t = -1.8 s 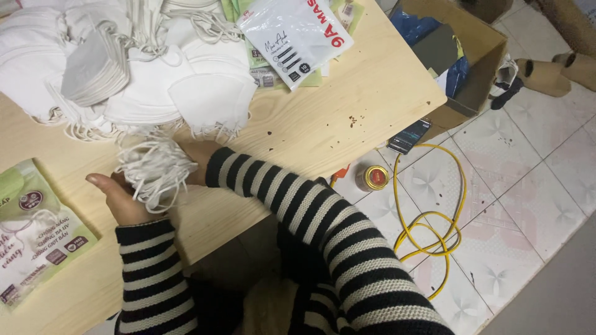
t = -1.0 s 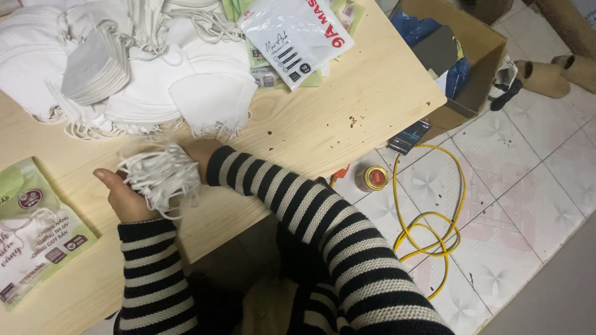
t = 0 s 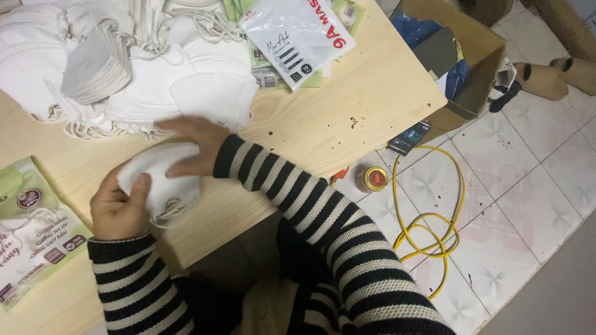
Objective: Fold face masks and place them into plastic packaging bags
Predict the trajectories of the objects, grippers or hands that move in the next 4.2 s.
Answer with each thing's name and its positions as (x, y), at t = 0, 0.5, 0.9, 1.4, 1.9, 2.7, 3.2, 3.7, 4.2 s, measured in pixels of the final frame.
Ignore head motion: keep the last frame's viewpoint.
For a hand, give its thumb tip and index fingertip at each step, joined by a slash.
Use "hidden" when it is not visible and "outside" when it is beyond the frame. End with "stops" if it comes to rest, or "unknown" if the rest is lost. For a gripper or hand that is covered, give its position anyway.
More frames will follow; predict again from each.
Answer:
stack of white face masks: (163, 181) (145, 165) (147, 184) (153, 193) (154, 192) (154, 194) (173, 188) (168, 190) (163, 192)
left hand: (145, 177)/(139, 162) (111, 172)/(92, 157) (99, 172)/(134, 168) (97, 170)/(139, 159) (105, 164)/(184, 148) (107, 164)/(184, 150) (124, 171)/(164, 166) (110, 165)/(150, 161) (117, 162)/(158, 160)
right hand: (168, 176)/(157, 125) (157, 174)/(157, 163) (149, 199)/(152, 188) (157, 186)/(148, 175) (162, 190)/(155, 176) (165, 190)/(159, 184) (185, 189)/(176, 180) (176, 183)/(157, 146) (165, 198)/(152, 183)

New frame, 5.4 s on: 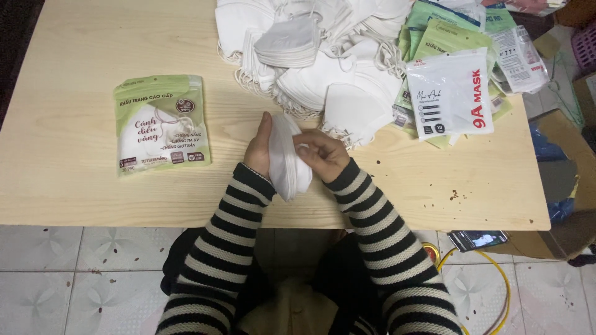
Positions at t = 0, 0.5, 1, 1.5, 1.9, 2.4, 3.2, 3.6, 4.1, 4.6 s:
left hand: (268, 113)/(293, 121) (286, 108)/(314, 130) (297, 109)/(323, 134) (292, 107)/(318, 130) (288, 105)/(313, 125) (283, 106)/(307, 121) (284, 105)/(308, 125) (272, 108)/(298, 124) (277, 108)/(295, 122) (278, 108)/(294, 124)
right hand: (295, 149)/(288, 137) (299, 148)/(304, 112) (292, 154)/(295, 130) (295, 143)/(291, 127) (290, 151)/(292, 125) (286, 154)/(288, 128) (295, 153)/(293, 126) (295, 155)/(291, 131) (297, 154)/(294, 131) (296, 152)/(293, 125)

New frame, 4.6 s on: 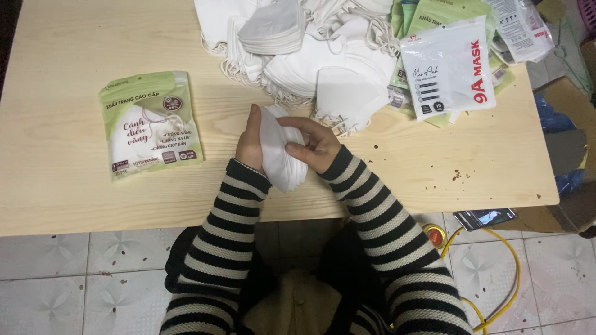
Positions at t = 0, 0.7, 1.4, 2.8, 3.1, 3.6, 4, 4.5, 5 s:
stack of white face masks: (280, 149) (288, 144) (283, 110) (254, 101) (208, 92) (188, 91) (170, 92) (313, 152) (358, 108)
white 9A MASK plastic bag: (448, 69) (448, 69) (448, 69) (448, 69) (449, 64) (449, 58) (277, 151) (278, 149) (271, 154)
left hand: (262, 99)/(283, 114) (267, 99)/(267, 120) (265, 134)/(260, 125) (258, 128)/(254, 124) (225, 118)/(221, 112) (209, 110)/(214, 116) (202, 105)/(179, 108) (297, 169)/(299, 155) (326, 168)/(314, 129)
right hand: (286, 143)/(281, 115) (288, 144)/(292, 99) (297, 129)/(302, 94) (347, 91)/(350, 76) (400, 110)/(428, 89) (422, 105)/(426, 88) (275, 113)/(281, 88) (307, 161)/(305, 136) (340, 113)/(351, 101)

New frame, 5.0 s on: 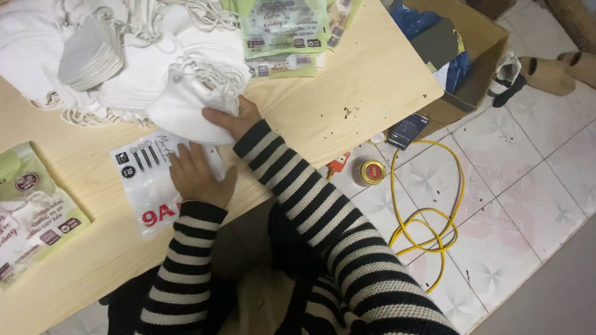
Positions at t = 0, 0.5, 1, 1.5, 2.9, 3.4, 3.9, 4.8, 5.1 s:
stack of white face masks: (196, 102) (190, 120) (173, 159) (170, 172) (95, 181) (76, 173) (37, 173) stops
white 9A MASK plastic bag: (158, 181) (144, 180) (111, 187) (106, 181) (95, 181) (77, 176) (35, 174) stops
green bag filled with masks: (33, 212) (33, 212) (33, 212) (33, 212) (33, 212) outside outside outside outside
white folded face mask: hidden hidden hidden hidden hidden (190, 91) (190, 91) (182, 98) (165, 150)
left hand: (231, 166)/(190, 138) (189, 179)/(183, 168) (166, 171)/(157, 172) (135, 179)/(126, 167) (86, 218)/(75, 220) (26, 230)/outside outside (139, 151)/(139, 143) (142, 151)/(143, 138)
right hand: (203, 111)/(211, 93) (195, 129)/(196, 109) (182, 161)/(179, 142) (178, 176)/(177, 167) (121, 200)/(134, 175) (106, 176)/(119, 153) (99, 141)/(98, 126) (195, 87)/(191, 79) (171, 131)/(171, 121)

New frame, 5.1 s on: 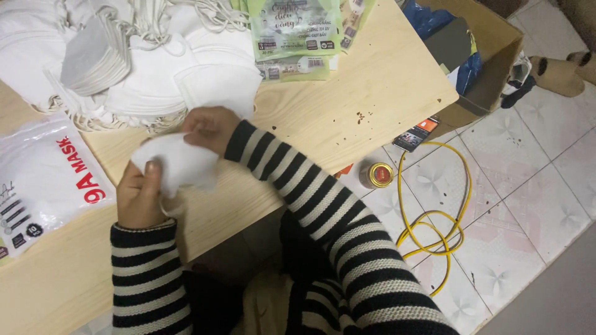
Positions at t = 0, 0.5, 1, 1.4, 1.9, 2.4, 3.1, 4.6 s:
white folded face mask: (219, 91) (219, 91) (217, 98) (206, 132) (197, 166) (190, 164) (181, 163) hidden
white folded face mask: hidden hidden hidden hidden (207, 95) (207, 95) (209, 107) (162, 174)
left hand: (152, 163)/(153, 149) (159, 162)/(165, 158) (156, 161)/(166, 157) (150, 161)/(163, 156) (155, 161)/(167, 156) (149, 163)/(162, 156) (143, 163)/(156, 158) (140, 161)/(158, 157)
right hand: (181, 140)/(181, 130) (229, 100)/(237, 60) (233, 88)/(233, 81) (199, 106)/(201, 99) (192, 140)/(196, 134) (233, 107)/(238, 68) (231, 78)/(234, 76) (190, 117)/(188, 114)

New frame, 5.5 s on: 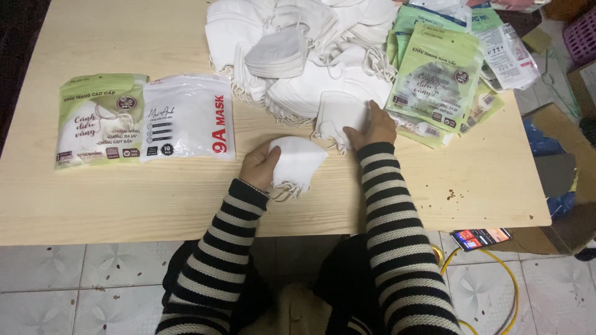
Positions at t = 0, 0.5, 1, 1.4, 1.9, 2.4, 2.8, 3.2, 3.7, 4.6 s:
white folded face mask: (341, 115) (341, 118) (297, 156) (298, 157) (294, 156) hidden hidden hidden hidden hidden
white folded face mask: hidden hidden (341, 111) (341, 111) (341, 117) (296, 157) (299, 158) (296, 157) hidden hidden
white folded face mask: hidden hidden hidden hidden hidden (341, 112) (341, 112) (346, 108) (298, 156) (245, 129)
left hand: (278, 146)/(283, 143) (272, 142)/(276, 138) (275, 141)/(280, 137) (276, 143)/(280, 139) (272, 142)/(276, 138) (275, 142)/(280, 139) (276, 143)/(280, 137) (273, 142)/(276, 137) (271, 137)/(277, 134) (216, 124)/(218, 116)
right hand: (346, 128)/(372, 100) (365, 112)/(372, 110) (310, 144)/(316, 141) (340, 123)/(356, 103) (365, 112)/(368, 111) (310, 147)/(312, 142) (348, 120)/(367, 97) (368, 108)/(371, 105) (309, 143)/(310, 136) (306, 119)/(311, 85)

